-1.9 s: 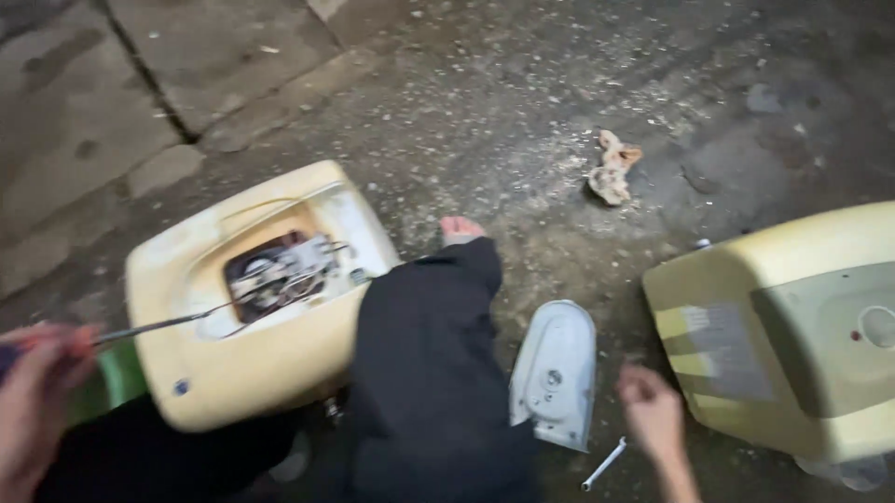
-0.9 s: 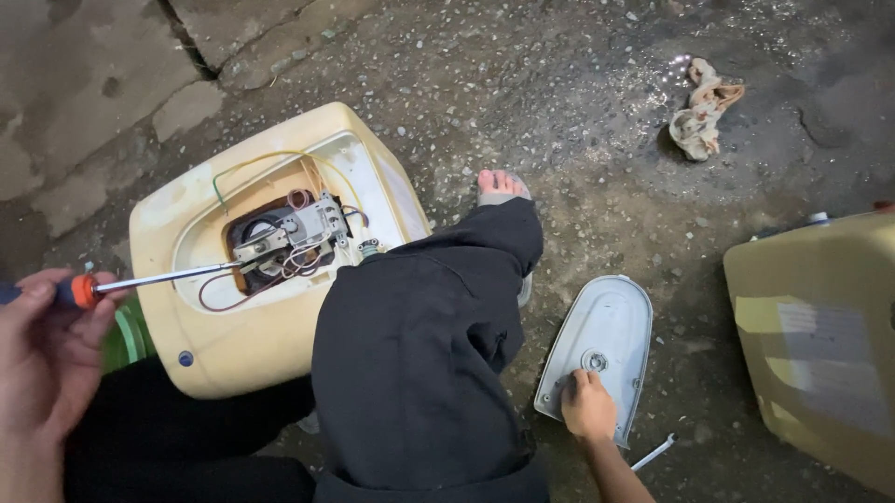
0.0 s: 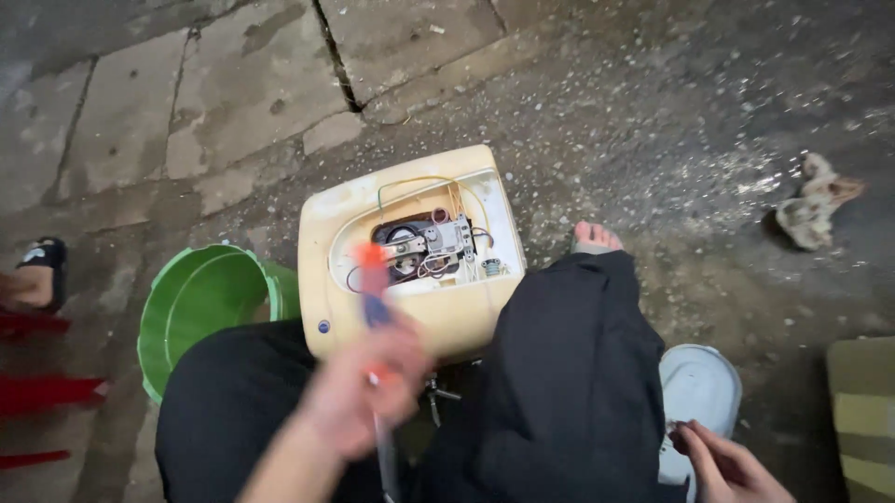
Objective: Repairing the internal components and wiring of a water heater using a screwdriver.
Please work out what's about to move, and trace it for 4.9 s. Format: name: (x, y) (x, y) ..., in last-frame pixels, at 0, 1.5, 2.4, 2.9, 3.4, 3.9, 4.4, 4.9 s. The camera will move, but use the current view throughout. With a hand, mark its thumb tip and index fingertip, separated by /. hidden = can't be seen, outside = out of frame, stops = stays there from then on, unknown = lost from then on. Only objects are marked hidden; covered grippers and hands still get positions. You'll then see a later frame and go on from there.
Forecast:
orange and blue screwdriver: (378, 356) (430, 484) (437, 498) outside (412, 496) (381, 468) outside outside
small metal screw: (674, 432) hidden (556, 486) outside outside outside outside outside
left hand: (398, 350)/(403, 337) outside outside/(438, 494) outside outside/(438, 501) outside outside/(234, 486) outside/(279, 496)
right hand: (681, 445)/(690, 439) outside outside/(561, 490) outside outside outside outside outside

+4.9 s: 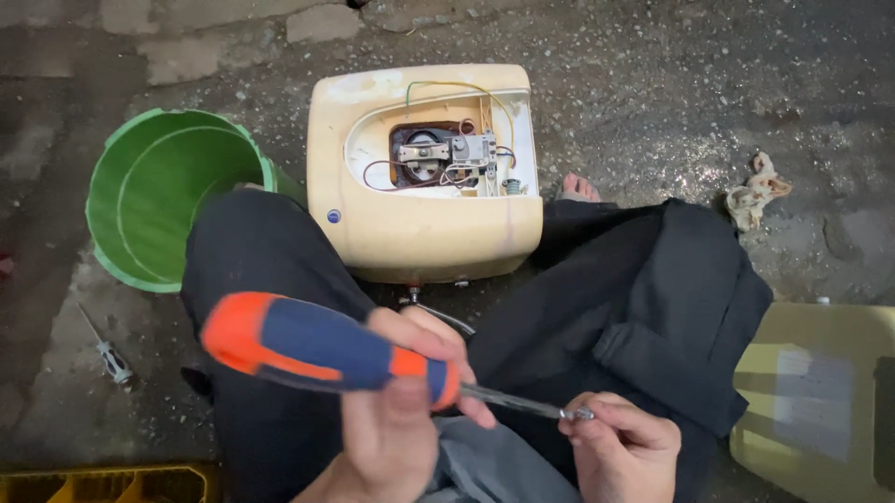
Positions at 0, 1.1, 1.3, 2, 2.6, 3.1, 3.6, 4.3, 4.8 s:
orange and blue screwdriver: (378, 363) (379, 375) (381, 373) (346, 342) (407, 348) (426, 145) (457, 115) (450, 114) (438, 116)
small metal screw: (585, 414) (588, 405) (586, 407) (561, 405) (556, 387) hidden hidden hidden hidden
small metal screw: (568, 415) (573, 411) (569, 409) (536, 383) hidden hidden hidden hidden hidden
left hand: (405, 364)/(438, 346) (394, 373)/(424, 354) (391, 368)/(421, 350) (387, 342)/(408, 334) (463, 368)/(475, 352) (456, 163)/(442, 186) (476, 130)/(461, 146) (469, 132)/(457, 147) (453, 129)/(450, 144)
right hand: (585, 426)/(591, 409) (588, 418)/(592, 405) (587, 416)/(591, 403) (562, 420)/(569, 402) (551, 400)/(562, 391) (499, 217)/(494, 212) (487, 206)/(487, 200) stops

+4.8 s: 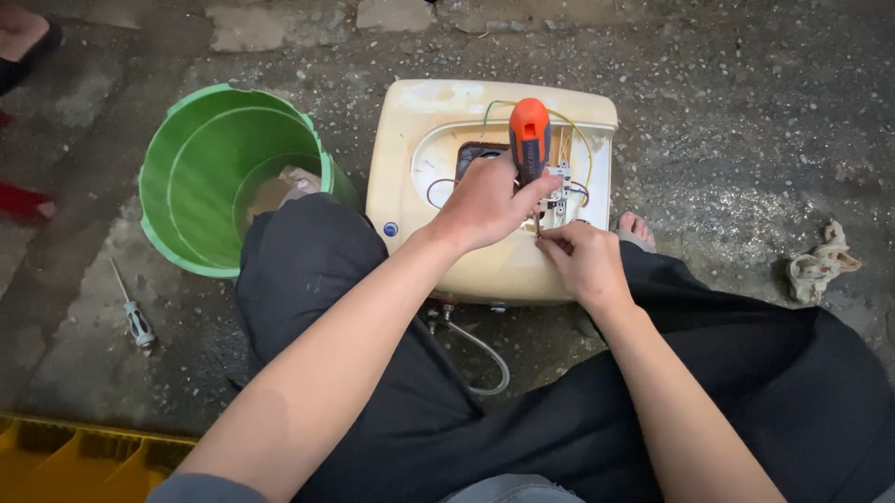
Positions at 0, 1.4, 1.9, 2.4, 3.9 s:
orange and blue screwdriver: (531, 161) (515, 176) (523, 175) stops
small metal screw: hidden (549, 218) (567, 209) (569, 207) (559, 215)
small metal screw: hidden (492, 310) (534, 317) (533, 314) (496, 305)
left hand: (546, 180)/(537, 190) (541, 190)/(519, 219) (558, 208)/(553, 215) (557, 208)/(555, 209) (548, 221)/(547, 217)
right hand: (550, 244)/(546, 237) (553, 232)/(557, 217) (565, 215)/(576, 205) (567, 214)/(578, 205) (564, 219)/(562, 211)

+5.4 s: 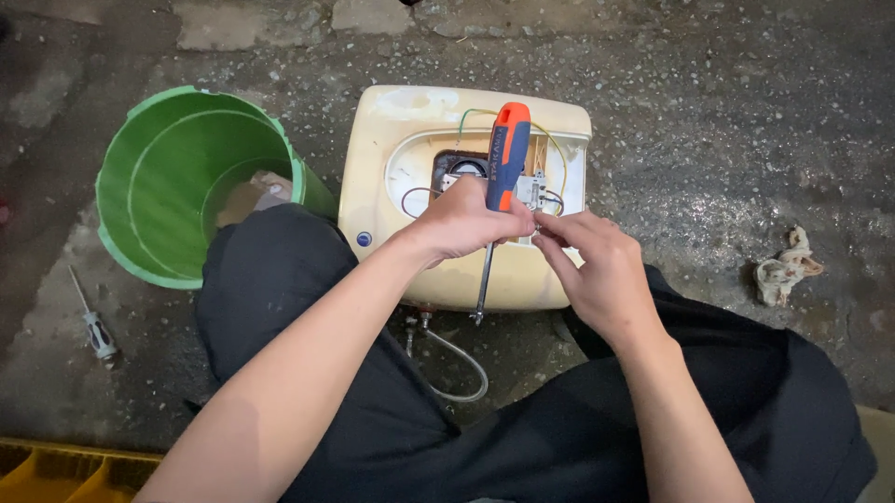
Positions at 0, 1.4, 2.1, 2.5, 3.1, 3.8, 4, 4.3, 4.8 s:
orange and blue screwdriver: (501, 191) (501, 196) (519, 190) (526, 188) (525, 186) (531, 198) (538, 201) (522, 171) (512, 174)
small metal screw: (537, 226) hidden hidden hidden (551, 213) (556, 210) stops
left hand: (530, 229)/(526, 230) (534, 232)/(515, 239) (537, 226)/(540, 218) (547, 225)/(521, 229) (547, 217)/(514, 229) (542, 219)/(504, 220) (540, 216)/(520, 218) (543, 214)/(533, 214) (538, 205)/(534, 212)
right hand: (543, 235)/(537, 220) (542, 236)/(547, 228) (569, 220)/(548, 233) (560, 222)/(546, 223) (560, 218)/(550, 219) (553, 225)/(543, 230) (557, 223)/(545, 228) (569, 216)/(555, 204) (564, 219)/(555, 203)

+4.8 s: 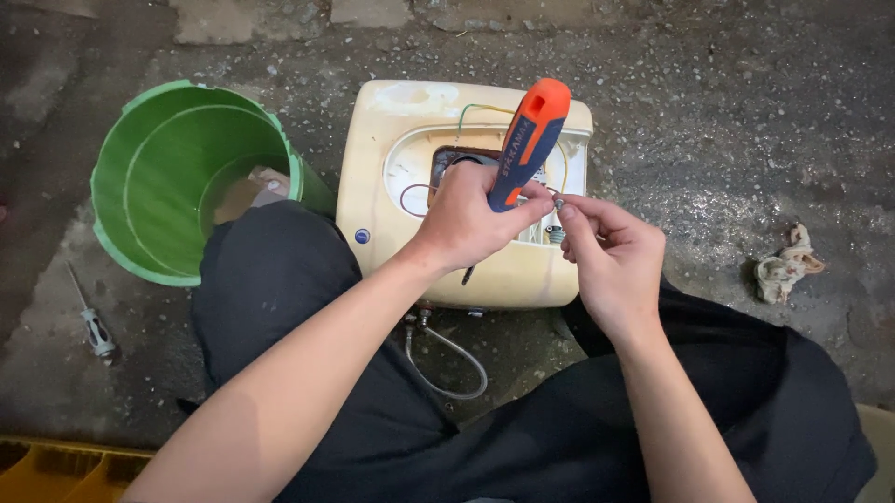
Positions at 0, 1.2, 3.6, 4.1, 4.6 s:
orange and blue screwdriver: (515, 170) (493, 180) (409, 215) (467, 260) (429, 247)
small metal screw: hidden (488, 322) (431, 357) (414, 409) hidden
left hand: (542, 202)/(537, 209) (544, 210)/(537, 201) (453, 205)/(450, 204) (493, 286)/(502, 283) (469, 272)/(474, 272)

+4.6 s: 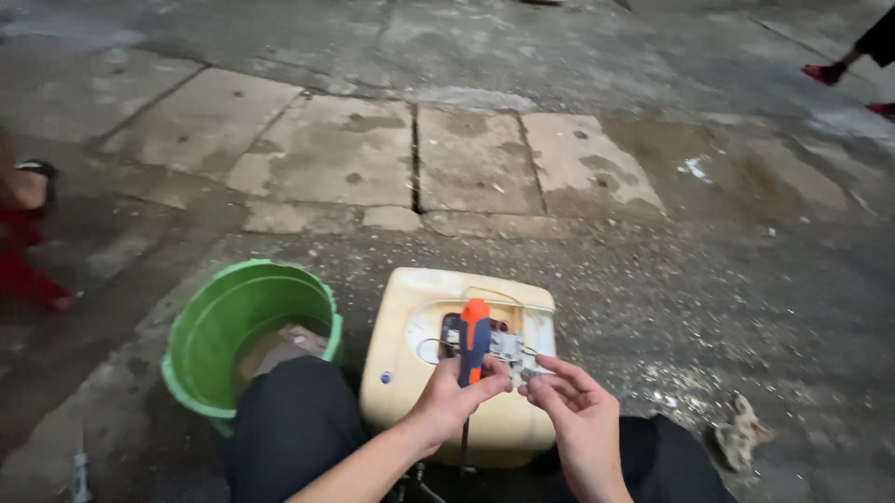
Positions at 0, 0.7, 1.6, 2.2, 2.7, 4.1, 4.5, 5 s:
orange and blue screwdriver: (473, 363) (457, 358) (460, 347) (411, 341) (426, 322) (456, 324) (456, 321) (461, 319)
left hand: (500, 383)/(503, 384) (487, 372)/(488, 369) (485, 363)/(486, 361) (435, 334)/(438, 328) (456, 323)/(455, 324) (472, 342)/(468, 336) (471, 341)/(464, 333) (465, 336)/(460, 342)
right hand: (538, 389)/(538, 362) (509, 381)/(503, 369) (509, 363)/(510, 354) (498, 341)/(492, 332) (484, 319)/(489, 322) (470, 326)/(471, 331) (473, 339)/(469, 336) (464, 342)/(466, 333)

